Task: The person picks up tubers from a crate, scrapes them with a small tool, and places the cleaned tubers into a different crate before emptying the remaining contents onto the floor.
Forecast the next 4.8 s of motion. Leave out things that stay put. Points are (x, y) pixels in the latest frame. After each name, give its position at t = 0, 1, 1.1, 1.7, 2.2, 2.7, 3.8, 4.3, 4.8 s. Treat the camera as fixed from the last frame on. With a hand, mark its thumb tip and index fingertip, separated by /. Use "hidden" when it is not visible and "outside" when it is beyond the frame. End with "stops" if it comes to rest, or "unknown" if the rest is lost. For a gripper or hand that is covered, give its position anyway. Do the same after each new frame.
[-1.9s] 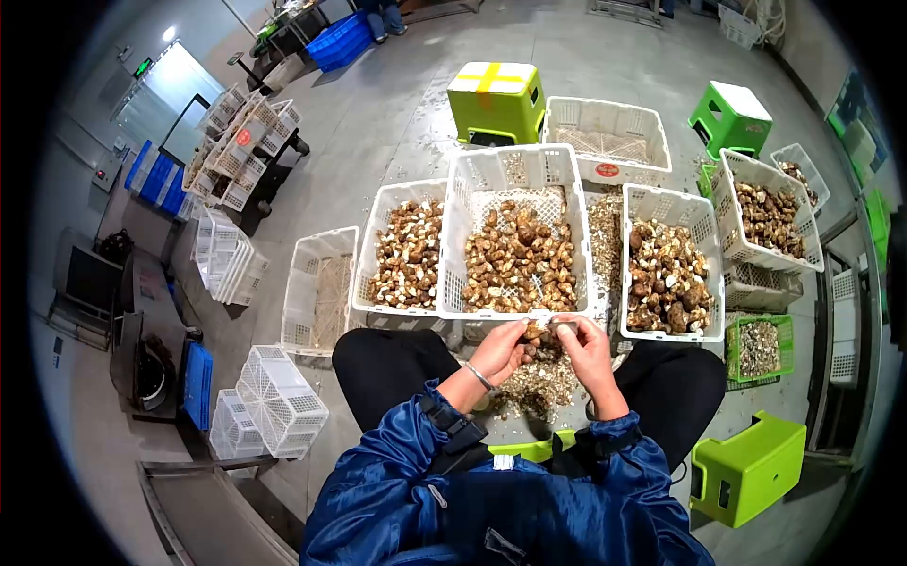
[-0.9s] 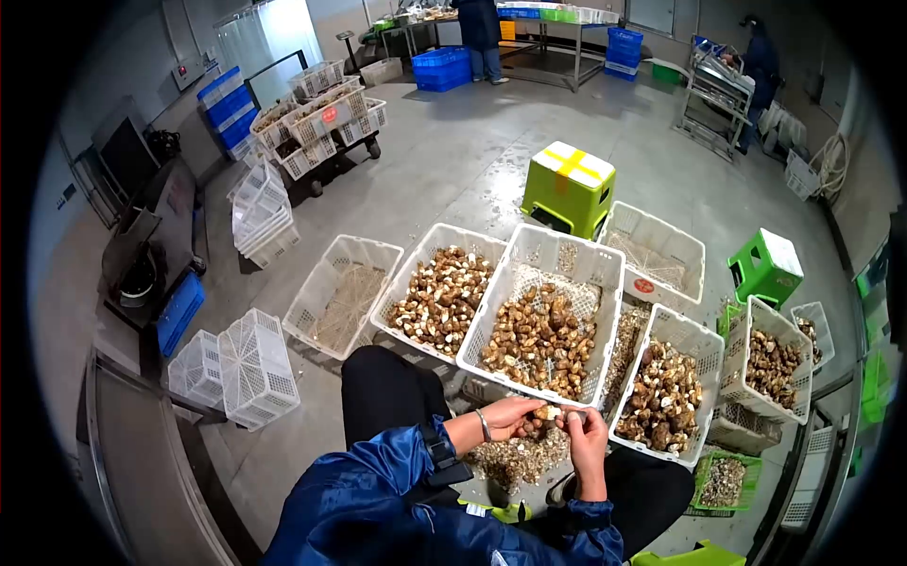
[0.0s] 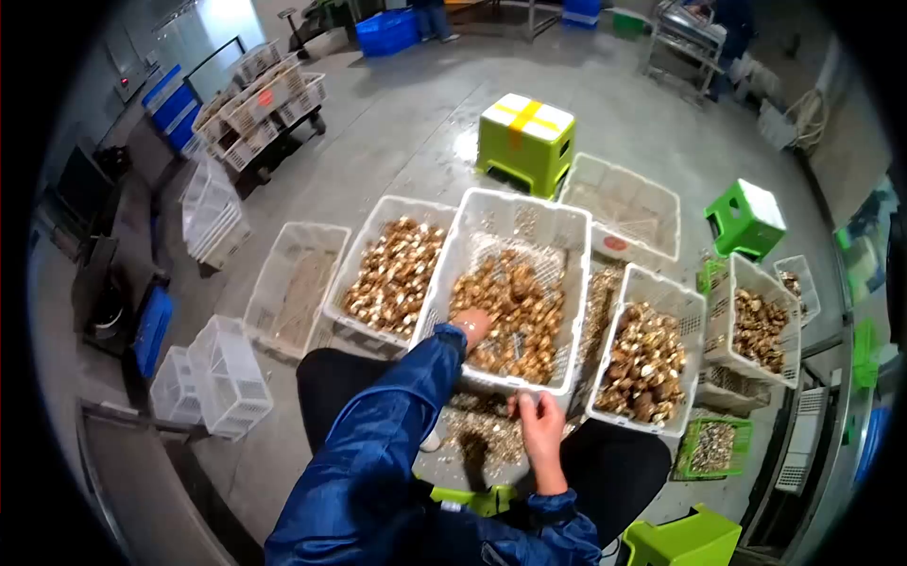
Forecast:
small metal scraping knife: (524, 395) (525, 402) (523, 404) (519, 416) (517, 413) (514, 412) (503, 415) (541, 410) (538, 398)
small brown tuber: hidden (497, 347) (490, 367) (501, 412) (499, 411) (498, 413) (489, 419) (379, 303) hidden
left hand: (480, 328)/(480, 325) (500, 361)/(498, 341) (495, 381)/(496, 362) (490, 417)/(501, 407) (483, 406)/(497, 402) (486, 413)/(498, 401) (480, 403)/(496, 409) (386, 308)/(403, 315) (461, 338)/(468, 336)
right hand: (523, 396)/(519, 395) (524, 411)/(524, 404) (523, 411)/(525, 401) (524, 421)/(521, 414) (526, 420)/(522, 415) (517, 422)/(516, 418) (510, 424)/(509, 418) (545, 407)/(537, 410) (539, 397)/(534, 400)

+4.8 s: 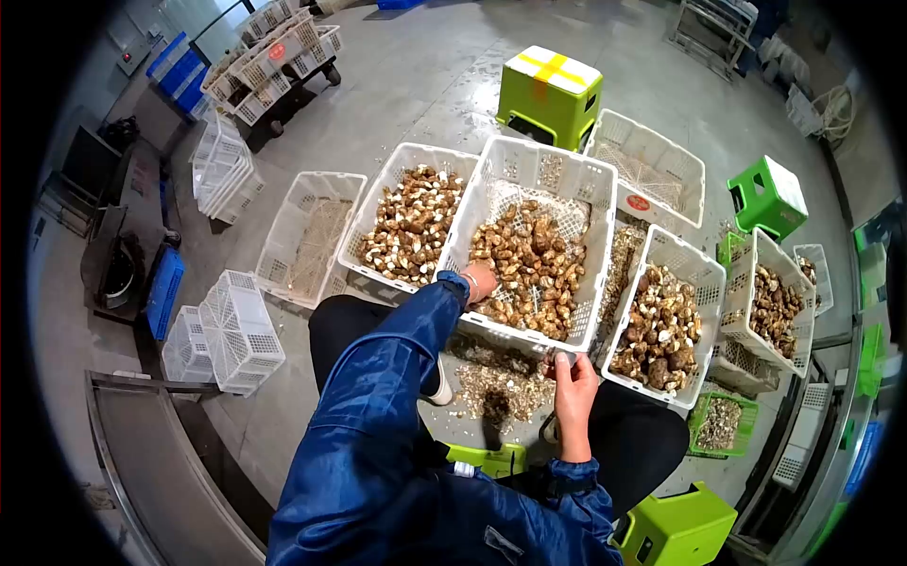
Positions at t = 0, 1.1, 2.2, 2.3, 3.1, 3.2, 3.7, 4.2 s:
small metal scraping knife: (561, 355) (544, 366) (544, 365) (536, 367) (538, 361) (547, 361) stops
left hand: (480, 289)/(487, 287) (525, 362)/(529, 344) (522, 372)/(525, 354) (523, 370)/(526, 352) (521, 356)/(533, 360) (518, 353)/(531, 360) (522, 360)/(532, 350) (519, 372)/(528, 364)
right hand: (563, 354)/(557, 357) (546, 368)/(546, 359) (545, 371)/(542, 369) (538, 374)/(540, 368) (547, 370)/(548, 362) stops

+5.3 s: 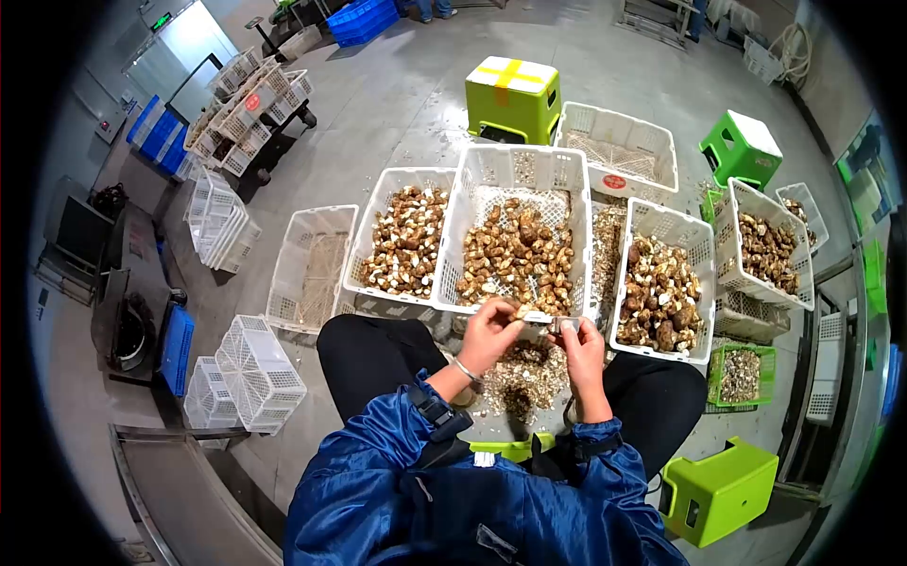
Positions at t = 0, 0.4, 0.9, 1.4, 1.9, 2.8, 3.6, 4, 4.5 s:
small metal scraping knife: (558, 324) (550, 322) (553, 327) (541, 336) (542, 331) (543, 322) (546, 328) (540, 332) (544, 336)
knobby brown tuber: hidden hidden hidden hidden hidden (516, 311) (531, 320) (529, 328) (526, 333)
left hand: (520, 323)/(514, 313) (529, 333)/(522, 322) (527, 338)/(522, 328) (427, 259)/(416, 240) (476, 281)/(473, 280) (509, 304)/(519, 294) (521, 330)/(526, 306) (526, 340)/(529, 309) (527, 346)/(531, 322)
right hand: (565, 322)/(559, 326) (555, 328)/(550, 320) (559, 329)/(553, 327) (546, 339)/(543, 334) (553, 343)/(559, 342) (553, 332)/(549, 328) (543, 337)/(545, 340) (542, 339)/(543, 345) (548, 340)/(541, 337)

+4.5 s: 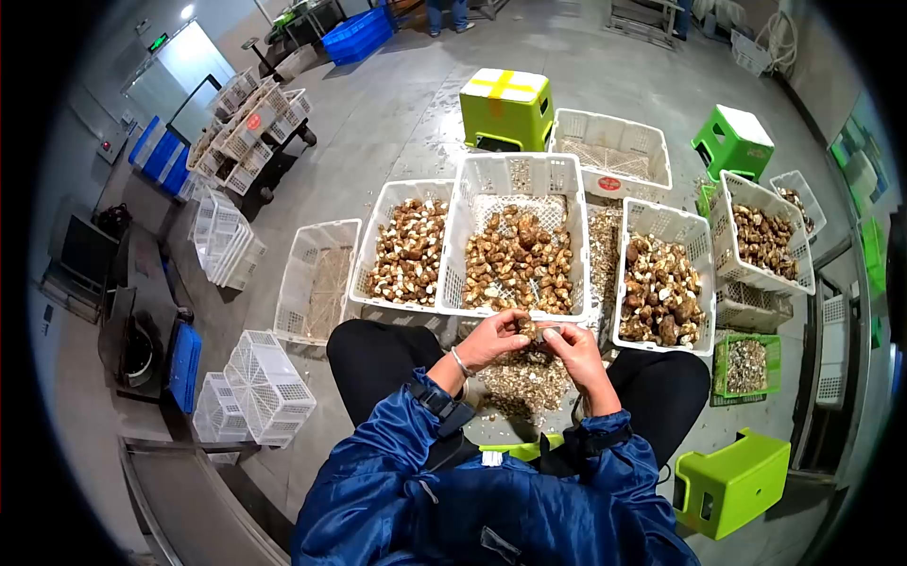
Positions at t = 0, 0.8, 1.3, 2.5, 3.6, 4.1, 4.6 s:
right hand: (547, 331)/(540, 329) (549, 332)/(544, 332) (550, 332)/(545, 334) (552, 333)/(548, 339) (555, 338)/(552, 344) (553, 340)/(549, 344) (555, 336)/(558, 347)

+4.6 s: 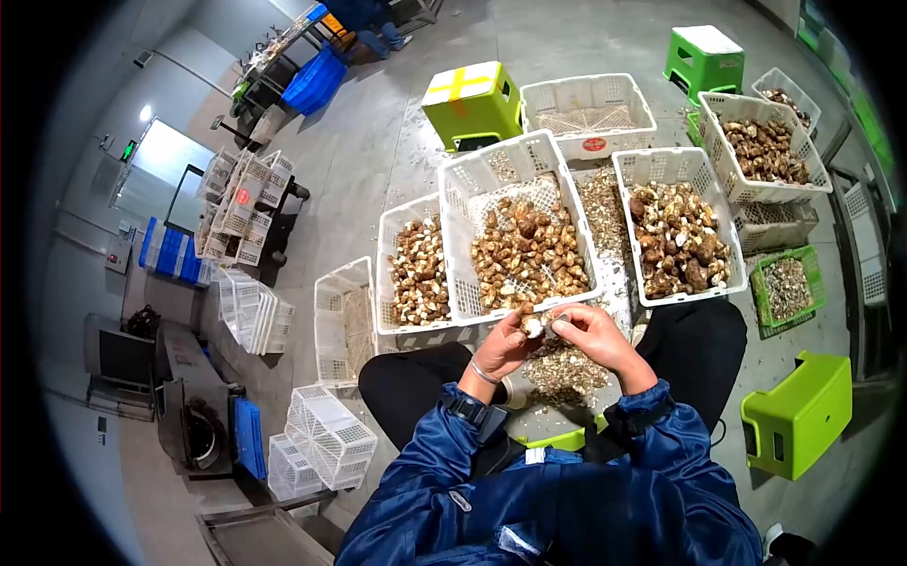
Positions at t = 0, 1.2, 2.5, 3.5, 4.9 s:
knobby brown tuber: (531, 325) (539, 318) (540, 316) (544, 316) (548, 312)
left hand: (520, 336)/(534, 306) (529, 316)/(533, 306) (531, 318)/(539, 307) (529, 315)/(537, 305) (538, 311)/(543, 297)
right hand: (557, 325)/(564, 336) (557, 315)/(551, 316) (559, 313)/(557, 322) stops

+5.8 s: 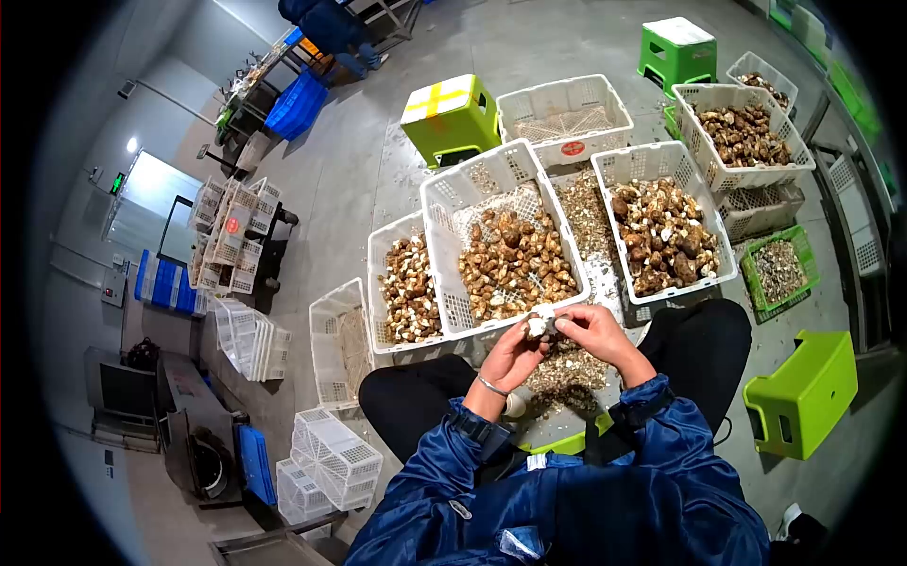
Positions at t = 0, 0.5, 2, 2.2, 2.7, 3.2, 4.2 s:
right hand: (558, 327)/(557, 328) (559, 326)/(557, 325) (559, 317)/(555, 316) (552, 328)/(551, 324) (556, 324)/(552, 327) (558, 322)/(557, 323) (566, 312)/(564, 311)

